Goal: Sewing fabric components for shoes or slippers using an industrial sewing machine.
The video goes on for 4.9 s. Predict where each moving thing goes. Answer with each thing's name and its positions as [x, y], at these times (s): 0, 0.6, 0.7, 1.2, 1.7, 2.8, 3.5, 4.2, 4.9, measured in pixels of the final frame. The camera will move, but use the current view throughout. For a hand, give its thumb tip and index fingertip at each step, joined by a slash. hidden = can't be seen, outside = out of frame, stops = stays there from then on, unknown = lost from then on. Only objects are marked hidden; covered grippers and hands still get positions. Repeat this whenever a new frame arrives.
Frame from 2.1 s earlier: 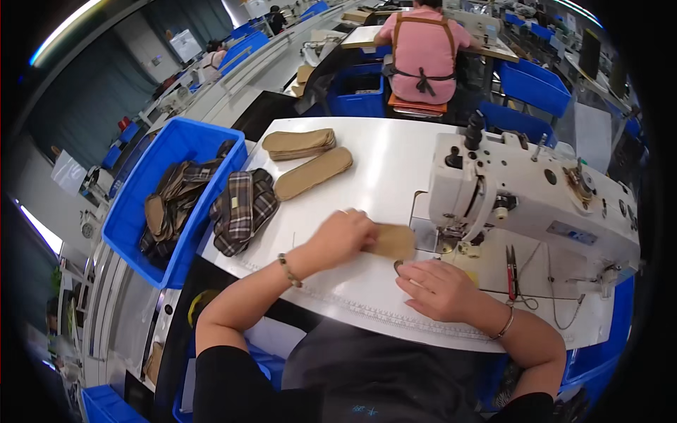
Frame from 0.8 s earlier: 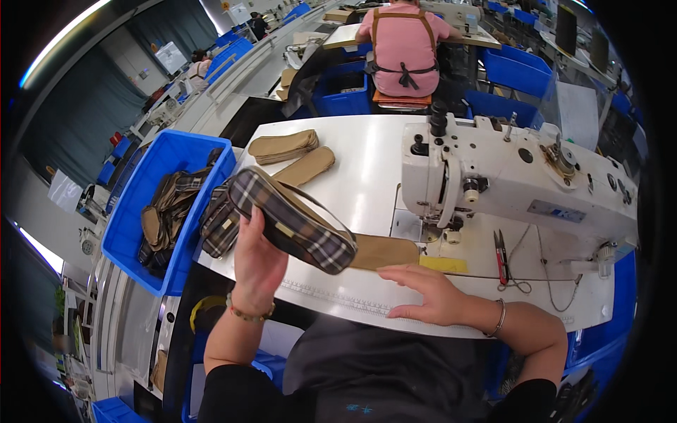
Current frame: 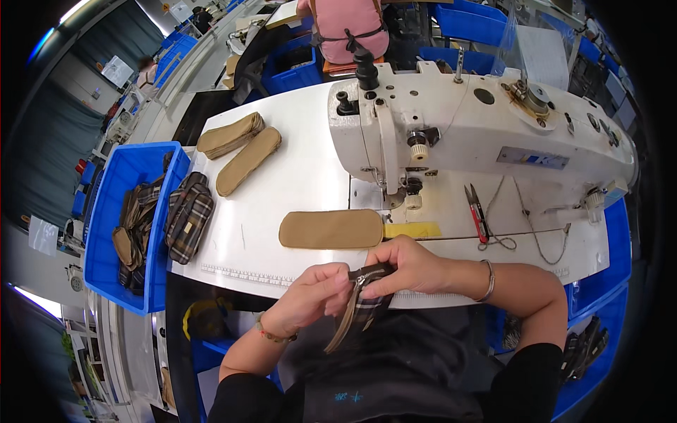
tan oval fabric panel: [331, 229] [331, 229] [331, 229] [331, 229] [331, 229] [331, 229] [312, 217] [294, 205] [300, 208]
brown plaid fabric upper: [365, 296] [357, 286] [352, 284] [357, 295] [360, 310] [355, 315] [334, 244] [336, 246] [333, 254]
left hand: [341, 268]/[342, 299] [359, 285]/[353, 267] [351, 273]/[349, 263] [362, 283]/[367, 272] [357, 307]/[364, 298] [336, 288]/[343, 295] [376, 215]/[375, 212] [375, 211]/[372, 205] [373, 216]/[369, 213]
right hand: [365, 292]/[369, 283] [363, 265]/[361, 265] [365, 257]/[362, 261] [364, 266]/[365, 271] [364, 287]/[366, 290] [359, 298]/[363, 302] [372, 273]/[376, 252] [387, 246]/[387, 241] [390, 264]/[383, 251]

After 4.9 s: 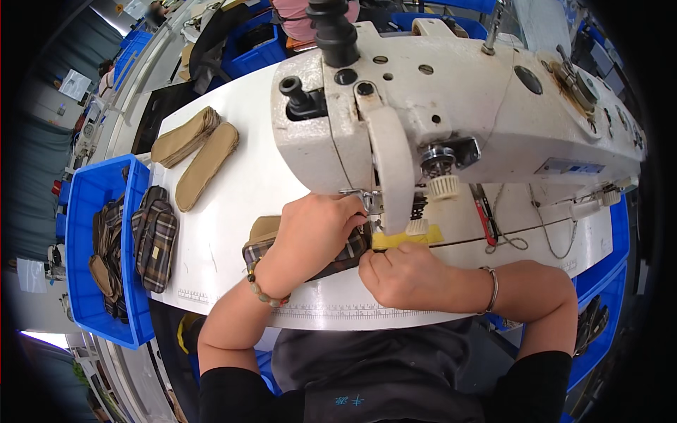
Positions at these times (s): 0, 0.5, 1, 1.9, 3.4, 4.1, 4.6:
tan oval fabric panel: [268, 226] [269, 225] [268, 220] [268, 199] stops
brown plaid fabric upper: [317, 259] [322, 259] [321, 249] [318, 224] [269, 217] stops
left hand: [359, 219]/[353, 215] [361, 216]/[354, 209] [362, 195]/[349, 187] [362, 176]/[366, 144] [357, 214]/[357, 197] [357, 205]/[354, 189] [348, 196]/[346, 184]
right hand: [383, 272]/[375, 259] [385, 273]/[376, 260] [380, 256]/[380, 247] [380, 222]/[371, 214] [391, 246]/[378, 226] [390, 244]/[388, 239] [390, 248]/[395, 244]

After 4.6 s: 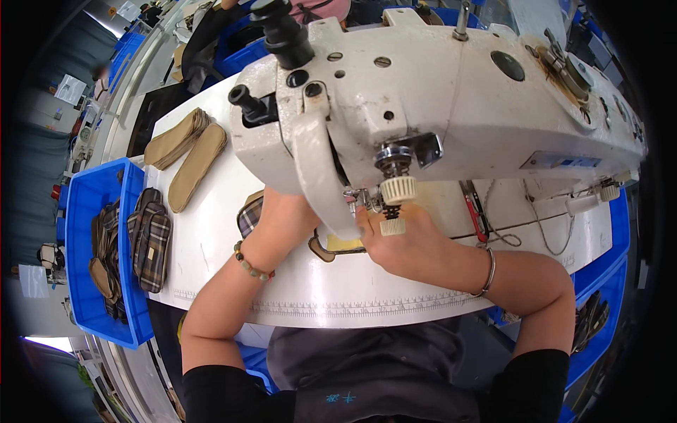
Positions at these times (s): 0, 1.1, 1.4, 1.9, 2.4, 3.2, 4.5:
tan oval fabric panel: [254, 198] [289, 275] [303, 281] [327, 293] [352, 305] hidden hidden
brown plaid fabric upper: [251, 217] [319, 269] [334, 269] [320, 269] [323, 270] [339, 265] [340, 228]
left hand: [334, 194]/[332, 181] [330, 193]/[324, 183] [338, 194]/[329, 183] [332, 185]/[324, 183] [337, 189]/[327, 180] [332, 252]/[340, 217] [345, 269]/[361, 248]
right hand: [378, 245]/[383, 240] [368, 245]/[371, 241] [371, 248]/[377, 248] [368, 279]/[368, 267] [369, 277]/[367, 256] [370, 268]/[368, 248] [367, 304]/[370, 283]

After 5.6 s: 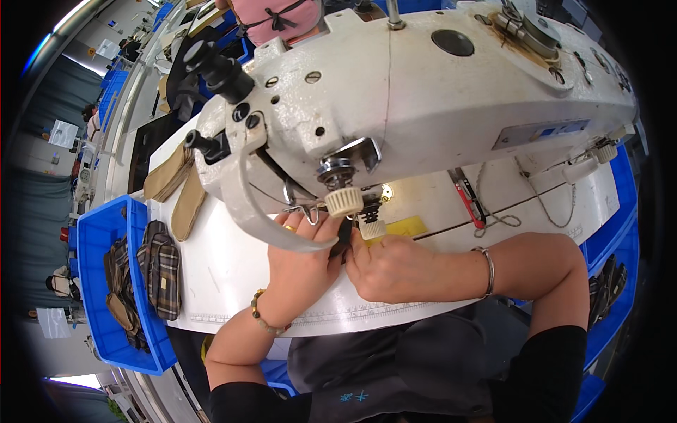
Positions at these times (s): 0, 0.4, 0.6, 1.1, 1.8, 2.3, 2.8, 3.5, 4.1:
brown plaid fabric upper: [341, 237] [336, 228] [334, 222] [345, 250] [342, 219] [336, 215] [333, 220] [342, 222] hidden
left hand: [335, 245]/[341, 221] [330, 255]/[345, 233] [335, 257]/[350, 234] [337, 238]/[347, 217] [324, 221]/[332, 209] [320, 213]/[313, 204] [339, 224]/[319, 216] [338, 228]/[335, 211] [340, 230]/[323, 230]
right hand: [369, 265]/[361, 246] [370, 272]/[362, 252] [372, 276]/[364, 257] [370, 267]/[370, 254] [357, 213]/[360, 209] [359, 214]/[361, 212] [363, 215]/[366, 214] [357, 222]/[358, 218] [376, 260]/[382, 260]

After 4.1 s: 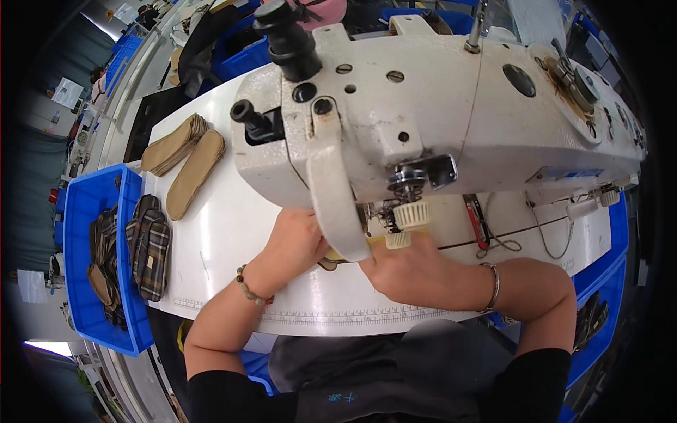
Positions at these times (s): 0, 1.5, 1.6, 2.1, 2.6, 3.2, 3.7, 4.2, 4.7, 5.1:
brown plaid fabric upper: hidden [339, 213] [340, 214] [344, 212] [343, 213] [320, 211] [325, 208] [251, 188] [253, 205] [251, 205]
left hand: [345, 232]/[328, 229] [349, 219]/[347, 191] [349, 219]/[345, 189] [350, 220]/[347, 198] [344, 218]/[348, 201] [340, 207]/[335, 196] [334, 208]/[337, 180] [338, 207]/[334, 177] [347, 211]/[337, 181] [345, 214]/[334, 178]
right hand: [377, 267]/[384, 267] [376, 235]/[369, 222] [377, 228]/[380, 223] [378, 225]/[389, 231] [390, 235]/[382, 224] [378, 250]/[366, 232] [374, 244]/[376, 239] [380, 248]/[386, 244] [374, 250]/[355, 227] [373, 255]/[364, 239]

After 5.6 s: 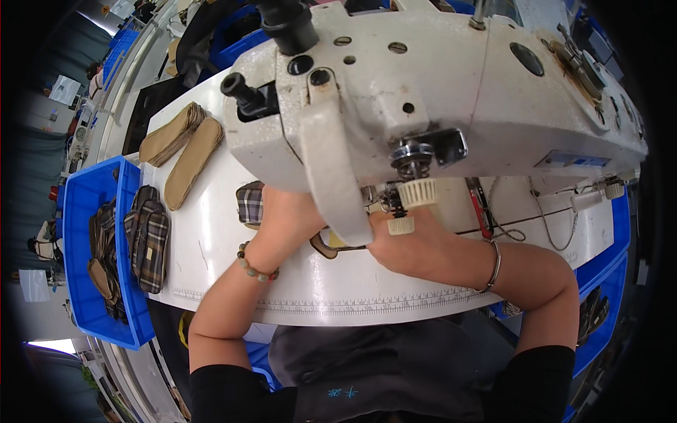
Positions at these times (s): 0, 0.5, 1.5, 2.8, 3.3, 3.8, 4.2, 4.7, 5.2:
brown plaid fabric upper: [251, 203] [252, 203] [253, 202] [330, 214] [345, 217] [329, 227] [324, 234] [306, 266] [328, 271]
left hand: [342, 189]/[329, 175] [340, 222]/[344, 206] [333, 216]/[335, 207] [332, 212]/[333, 201] [334, 214]/[345, 201] [327, 213]/[339, 204] [330, 215]/[340, 202] [335, 213]/[336, 205] [341, 216]/[342, 207]
right hand: [374, 239]/[368, 226] [378, 243]/[380, 237] [380, 233]/[387, 231] [371, 218]/[357, 210] [376, 237]/[365, 223] [370, 244]/[354, 221] [365, 245]/[353, 225] [367, 235]/[358, 223] [369, 246]/[360, 236]

